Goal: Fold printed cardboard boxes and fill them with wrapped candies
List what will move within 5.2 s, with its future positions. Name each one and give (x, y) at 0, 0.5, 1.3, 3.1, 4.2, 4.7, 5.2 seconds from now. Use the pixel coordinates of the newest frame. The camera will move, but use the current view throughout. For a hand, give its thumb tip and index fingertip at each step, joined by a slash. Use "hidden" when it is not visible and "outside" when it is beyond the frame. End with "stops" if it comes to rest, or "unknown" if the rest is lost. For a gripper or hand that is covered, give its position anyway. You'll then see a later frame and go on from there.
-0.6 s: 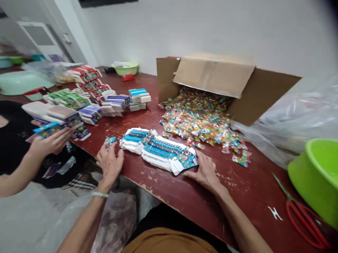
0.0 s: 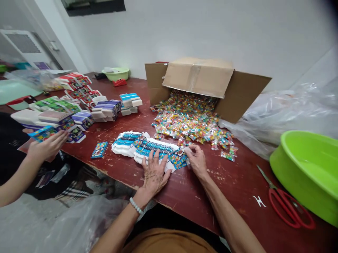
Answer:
small blue printed candy box: (178, 159) (171, 191) (163, 181) (158, 190) (160, 196) (159, 213) (134, 247)
left hand: (168, 168)/(167, 156) (179, 195)/(188, 195) (176, 183)/(173, 183) (155, 172)/(168, 185) (159, 180)/(168, 172) (167, 201)/(168, 190) outside/(137, 237)
right hand: (184, 149)/(188, 149) (175, 164)/(176, 161) (170, 173)/(167, 162) unknown

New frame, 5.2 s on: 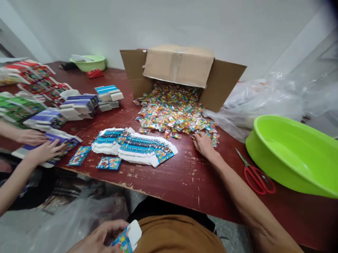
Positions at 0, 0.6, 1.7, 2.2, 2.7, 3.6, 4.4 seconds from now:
small blue printed candy box: (125, 241) (139, 193) (140, 199) (139, 197) (119, 183) (92, 164) (92, 164)
small blue printed candy box: (164, 152) (164, 152) (164, 152) (164, 152) (164, 152) (163, 151) (162, 177)
wrapped colorful candy packet: (195, 138) (159, 161) hidden hidden hidden hidden hidden
left hand: (124, 248)/(126, 231) (145, 191)/(143, 180) (138, 173)/(149, 171) (134, 171)/(149, 168) unknown
right hand: (195, 140)/(193, 138) (164, 160)/(158, 159) (140, 185)/(140, 187) (135, 183)/(141, 186) (161, 162)/(161, 151) (169, 151)/(174, 147) (166, 159)/(167, 154)

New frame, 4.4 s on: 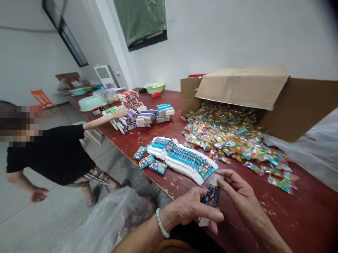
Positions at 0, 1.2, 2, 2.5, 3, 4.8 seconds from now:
small blue printed candy box: (212, 197) (209, 202) (204, 207) (203, 221) (199, 226) (178, 238)
left hand: (226, 218)/(220, 218) (209, 194)/(198, 177) (205, 190)/(202, 187) (207, 194)/(218, 195) (197, 198)/(209, 202) (173, 250)/(177, 233)
right hand: (218, 179)/(217, 175) (210, 187)/(214, 180) (209, 193)/(209, 195) (205, 203)/(210, 204) (205, 212)/(209, 210) (252, 169)/(255, 170)

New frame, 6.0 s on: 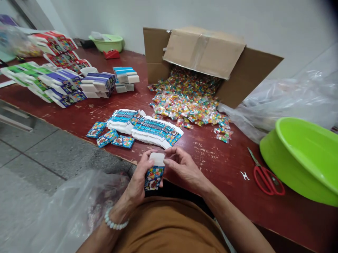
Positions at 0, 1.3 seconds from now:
small blue printed candy box: (154, 176) (151, 163)
left hand: (157, 159)/(157, 153) (151, 147)/(150, 144)
right hand: (162, 162)/(161, 157) (180, 150)/(180, 143)

